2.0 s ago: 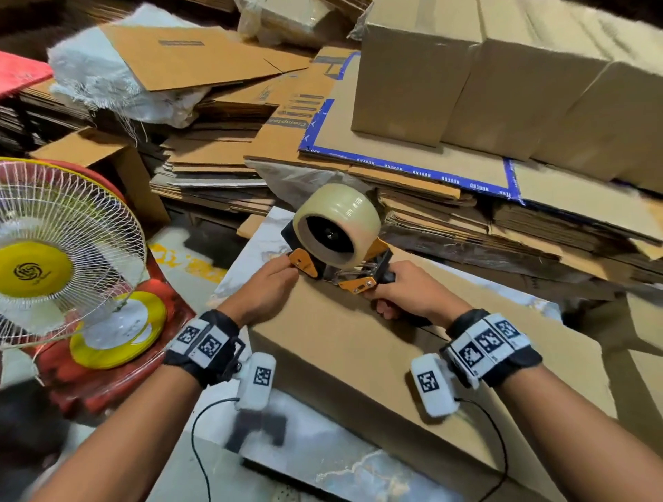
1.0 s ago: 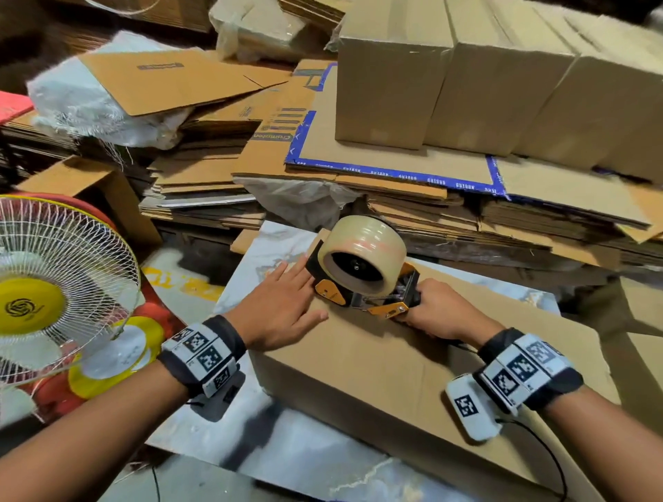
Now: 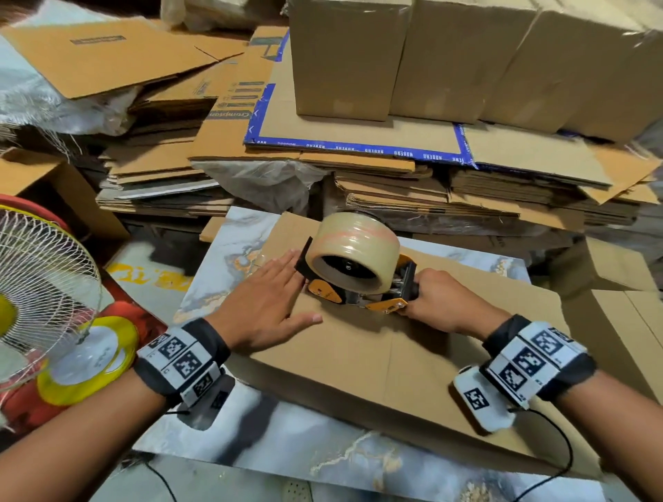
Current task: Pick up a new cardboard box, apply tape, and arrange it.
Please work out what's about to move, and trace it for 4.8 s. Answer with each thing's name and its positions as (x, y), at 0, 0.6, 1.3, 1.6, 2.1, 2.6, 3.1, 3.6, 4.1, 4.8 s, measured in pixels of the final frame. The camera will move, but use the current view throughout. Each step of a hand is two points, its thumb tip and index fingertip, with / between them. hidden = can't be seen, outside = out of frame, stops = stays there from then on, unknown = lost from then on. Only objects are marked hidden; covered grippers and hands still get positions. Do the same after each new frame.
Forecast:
orange tape dispenser with clear tape roll: (354, 269) (398, 283) (442, 294) (448, 293) (490, 304) (514, 311) (482, 286) (524, 289) (543, 299) (555, 325)
long brown cardboard box: (392, 336) (389, 336) (371, 333) (362, 328) (362, 331) (361, 328) (327, 300) (333, 298) (340, 300) (333, 284)
left hand: (320, 313)/(312, 262) (358, 324)/(344, 268) (401, 331)/(372, 273) (424, 346)/(398, 292) (473, 365)/(433, 310) (495, 368)/(456, 304) (442, 331)/(409, 275) (497, 339)/(460, 287) (548, 364)/(487, 304) (501, 356)/(473, 289)
right hand: (389, 307)/(410, 311) (442, 320)/(458, 323) (488, 332)/(503, 334) (504, 332)/(508, 330) (542, 344)/(558, 345) (565, 354)/(588, 365) (532, 326)/(541, 327) (575, 333)/(595, 338) (598, 343)/(609, 347) (600, 373)/(631, 381)

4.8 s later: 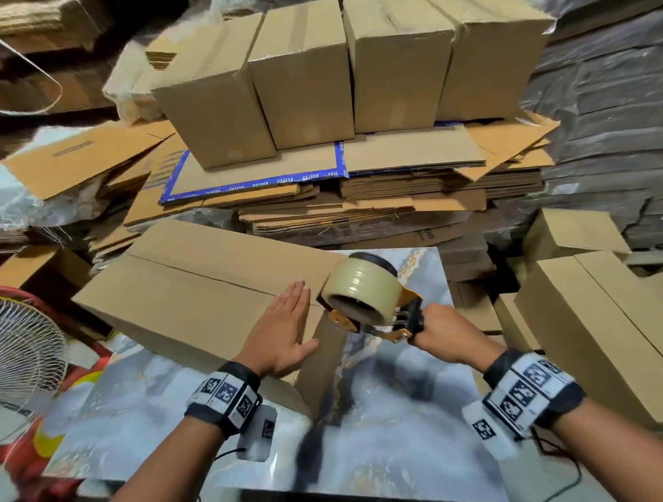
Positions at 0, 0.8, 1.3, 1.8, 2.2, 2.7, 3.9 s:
orange tape dispenser with clear tape roll: (367, 302) (398, 336) (411, 345) stops
left hand: (318, 339)/(307, 285) (328, 329)/(307, 282) (334, 325)/(309, 285) (305, 313)/(307, 279) stops
right hand: (415, 339)/(429, 340) (407, 386)/(412, 386) (391, 367)/(396, 380) (345, 287)/(342, 282) (343, 290)/(348, 288) (342, 315)/(338, 295) (332, 282)/(346, 272)

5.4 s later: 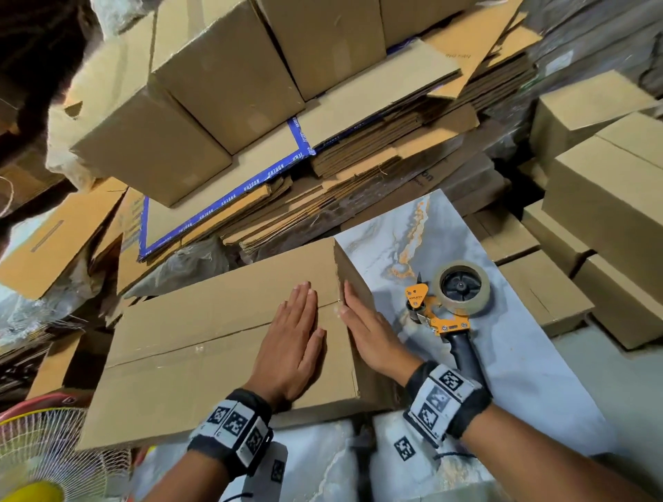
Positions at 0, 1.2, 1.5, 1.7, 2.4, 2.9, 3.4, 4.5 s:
long brown cardboard box: (233, 347) (210, 365) stops
left hand: (323, 329)/(316, 289) (328, 326)/(302, 289) (284, 343)/(268, 301) (275, 359)/(271, 312) (232, 360)/(222, 317) (230, 360)/(220, 317) (231, 358)/(222, 315) (224, 362)/(204, 330)
right hand: (340, 305)/(342, 282) (342, 310)/(332, 300) (341, 311)/(343, 279) (301, 326)/(311, 287) (261, 315)/(299, 274) (267, 309)/(298, 267) (263, 328)/(278, 290) (235, 364)/(262, 317)

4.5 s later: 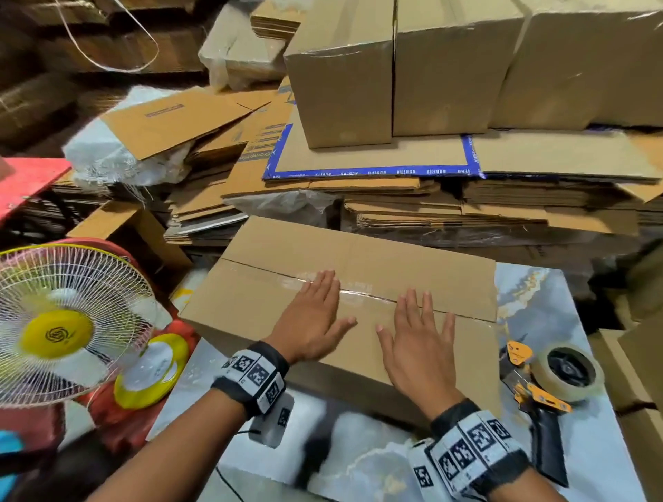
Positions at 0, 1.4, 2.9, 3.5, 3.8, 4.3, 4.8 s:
long brown cardboard box: (352, 316) (329, 314) (304, 306) stops
left hand: (352, 315)/(336, 276) (246, 295)/(258, 257) (246, 257)/(230, 240) (253, 292)/(259, 258) (267, 292)/(273, 257) (304, 291)/(296, 259) (322, 301)/(320, 268)
right hand: (383, 324)/(401, 295) (268, 294)/(302, 271) (270, 294)/(303, 273) (293, 292)/(309, 272) (284, 283)/(310, 266) (347, 282)/(377, 268) (413, 286)/(460, 272)

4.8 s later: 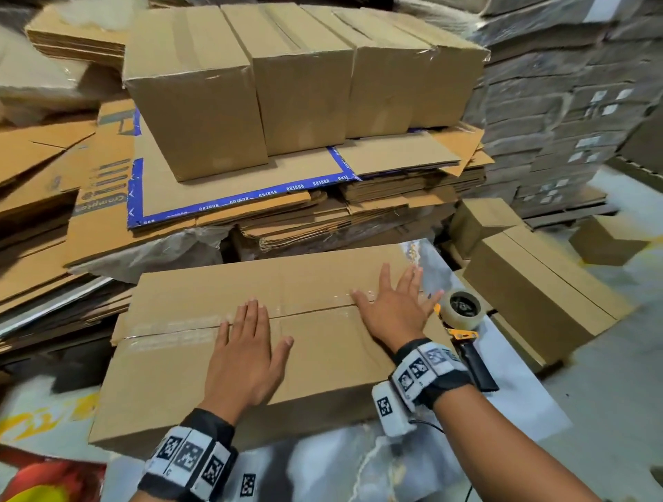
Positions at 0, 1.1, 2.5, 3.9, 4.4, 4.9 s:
long brown cardboard box: (275, 340) (275, 340) (277, 349) (277, 345) (306, 347) (321, 367)
left hand: (286, 336)/(261, 303) (294, 346)/(284, 308) (157, 341)/(130, 310) (207, 347)/(186, 321) (253, 373)/(240, 349) (267, 401)/(250, 378)
right hand: (357, 286)/(386, 261) (404, 291)/(423, 269) (262, 353)/(281, 319) (327, 327)/(372, 298) (351, 341)/(383, 311) (369, 376)/(385, 334)

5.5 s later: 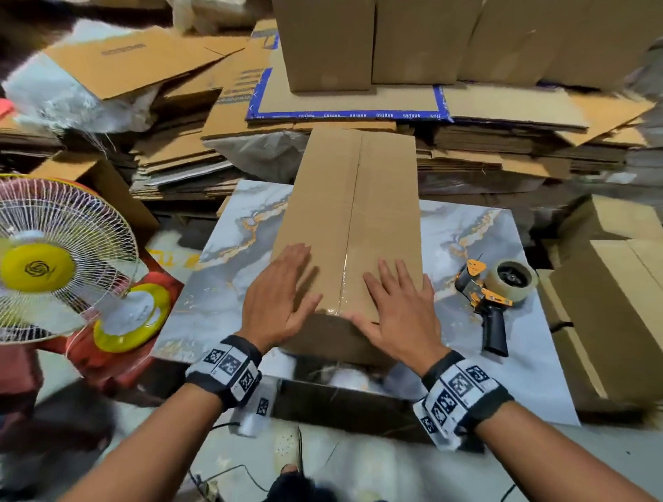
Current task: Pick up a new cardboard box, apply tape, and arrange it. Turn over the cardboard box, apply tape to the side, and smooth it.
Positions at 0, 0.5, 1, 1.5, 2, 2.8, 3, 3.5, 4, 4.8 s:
orange tape dispenser with clear tape roll: (497, 293) (497, 293) (497, 293) (497, 293) (497, 293) (499, 288) (500, 287) (488, 277) (441, 246) (353, 226)
long brown cardboard box: (350, 240) (350, 225) (351, 227) (348, 229) (345, 227) (349, 217) (344, 230) stops
left hand: (324, 287)/(309, 246) (337, 294)/(328, 251) (319, 302)/(328, 249) (321, 302)/(328, 251) (341, 269)/(333, 252) (432, 274)/(420, 243) (428, 281)/(419, 252) (429, 272)/(420, 254) (379, 225)/(395, 231) (319, 260)/(333, 241)
right hand: (348, 307)/(364, 272) (349, 278)/(369, 252) (334, 293)/(372, 266) (337, 289)/(369, 254) (396, 272)/(408, 261) (488, 308)/(497, 321) (477, 310)/(476, 322) (448, 312)/(452, 307) (440, 301)/(445, 304) (380, 289)/(382, 297)

